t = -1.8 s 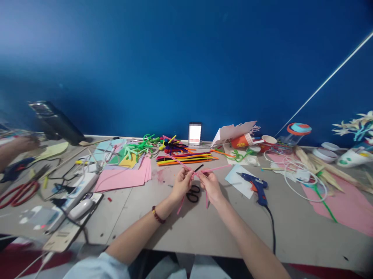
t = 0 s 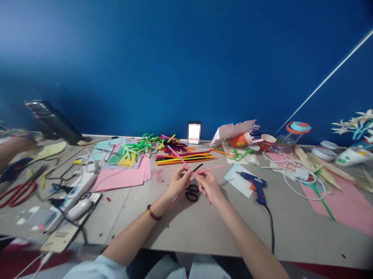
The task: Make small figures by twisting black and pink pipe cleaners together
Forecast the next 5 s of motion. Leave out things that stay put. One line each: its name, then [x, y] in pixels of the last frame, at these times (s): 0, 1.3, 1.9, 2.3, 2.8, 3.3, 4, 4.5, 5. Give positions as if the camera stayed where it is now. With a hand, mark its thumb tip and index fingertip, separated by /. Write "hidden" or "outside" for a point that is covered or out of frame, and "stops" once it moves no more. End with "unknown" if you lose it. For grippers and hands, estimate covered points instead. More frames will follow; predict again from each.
left hand: [192, 170]/[190, 174] [194, 170]/[193, 177] [196, 174]/[195, 176] [198, 177]/[196, 179] [200, 180]/[199, 181] [201, 180]/[199, 183] [196, 175]/[195, 180] [194, 172]/[193, 173] [193, 169]/[190, 174]

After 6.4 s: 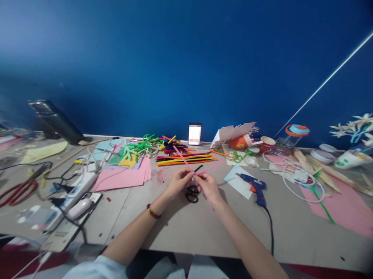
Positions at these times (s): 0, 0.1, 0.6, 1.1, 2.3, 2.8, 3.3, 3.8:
pink pipe cleaners: [193, 174] [193, 174] [194, 175] [195, 178] [197, 177] [196, 177] [200, 176] [202, 176]
left hand: [195, 172]/[194, 175] [194, 172]/[193, 175] [192, 176]/[193, 177] [195, 180]/[197, 178] [194, 179]/[197, 178] [197, 181]/[199, 183] [203, 183]/[199, 190] [202, 200]/[200, 201]
right hand: [194, 175]/[194, 178] [194, 175]/[194, 178] [194, 176]/[194, 178] [196, 175]/[196, 178] [200, 174]/[198, 176] [201, 175]/[197, 175] [206, 171]/[202, 172] [206, 170]/[204, 172]

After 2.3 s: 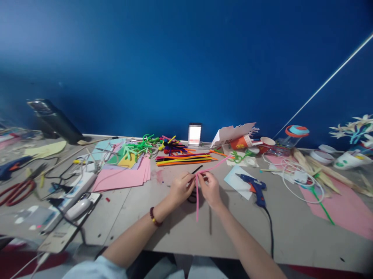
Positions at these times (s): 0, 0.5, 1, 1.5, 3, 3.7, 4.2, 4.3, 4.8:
left hand: [194, 180]/[196, 179] [197, 181]/[198, 183] [203, 184]/[199, 191] [202, 201]/[200, 201] [194, 178]/[193, 177] [194, 175]/[193, 175] unknown
right hand: [200, 174]/[198, 176] [200, 175]/[197, 175] [206, 171]/[202, 172] [206, 170]/[204, 172] [197, 178]/[193, 176] [194, 176]/[193, 175] stops

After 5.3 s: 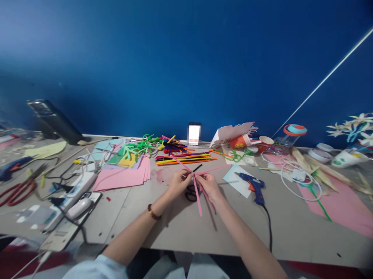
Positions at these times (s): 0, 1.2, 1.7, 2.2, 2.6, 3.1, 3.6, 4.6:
pink pipe cleaners: [194, 177] [203, 184] [206, 185] [204, 184] [202, 183] [194, 176] stops
left hand: [193, 174]/[194, 176] [203, 195]/[205, 194] [209, 209]/[213, 207] [190, 177]/[186, 161] [194, 176]/[195, 174] [194, 175]/[194, 176] [194, 176]/[194, 175] [195, 175]/[192, 178]
right hand: [195, 174]/[194, 178] [198, 172]/[199, 175] [203, 170]/[203, 173] unknown

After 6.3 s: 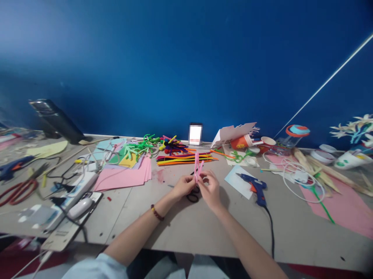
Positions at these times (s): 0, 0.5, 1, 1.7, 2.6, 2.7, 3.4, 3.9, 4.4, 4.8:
left hand: [200, 178]/[197, 186] [201, 188]/[201, 191] [202, 181]/[202, 187] [201, 178]/[199, 185] [190, 170]/[191, 167] [190, 169]/[190, 167] [194, 172]/[193, 172] [194, 172]/[195, 172] [192, 170]/[194, 171] [188, 167]/[193, 171]
right hand: [198, 177]/[198, 178] [204, 170]/[204, 171] [204, 170]/[203, 169] [203, 169]/[198, 170] [199, 172]/[199, 172] [201, 172]/[201, 168] [193, 177]/[189, 178] [193, 176]/[193, 186] [195, 176]/[190, 178] [198, 177]/[194, 171]

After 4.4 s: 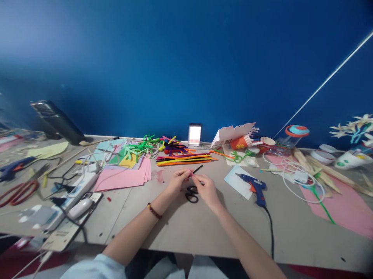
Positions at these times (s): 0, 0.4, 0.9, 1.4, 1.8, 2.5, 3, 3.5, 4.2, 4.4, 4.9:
pink pipe cleaners: [192, 175] [193, 173] [194, 174] [194, 174] [193, 173] [193, 182] [192, 177] [192, 174] [184, 172] stops
left hand: [191, 171]/[193, 172] [187, 167]/[192, 172] [191, 170]/[192, 173] [191, 170]/[190, 176] [191, 169]/[192, 175] [189, 170]/[192, 171] [190, 169]/[190, 170] [194, 173]/[194, 173] [181, 163]/[184, 164] [182, 165]/[184, 165] [185, 167]/[187, 167]
right hand: [194, 177]/[189, 179] [198, 177]/[193, 172] [197, 176]/[193, 171] [196, 176]/[192, 174] [196, 176]/[192, 173] [190, 180]/[188, 179] [191, 179]/[189, 178] [194, 178]/[190, 179] [197, 162]/[192, 159] [196, 159]/[190, 154] [197, 166]/[194, 168]

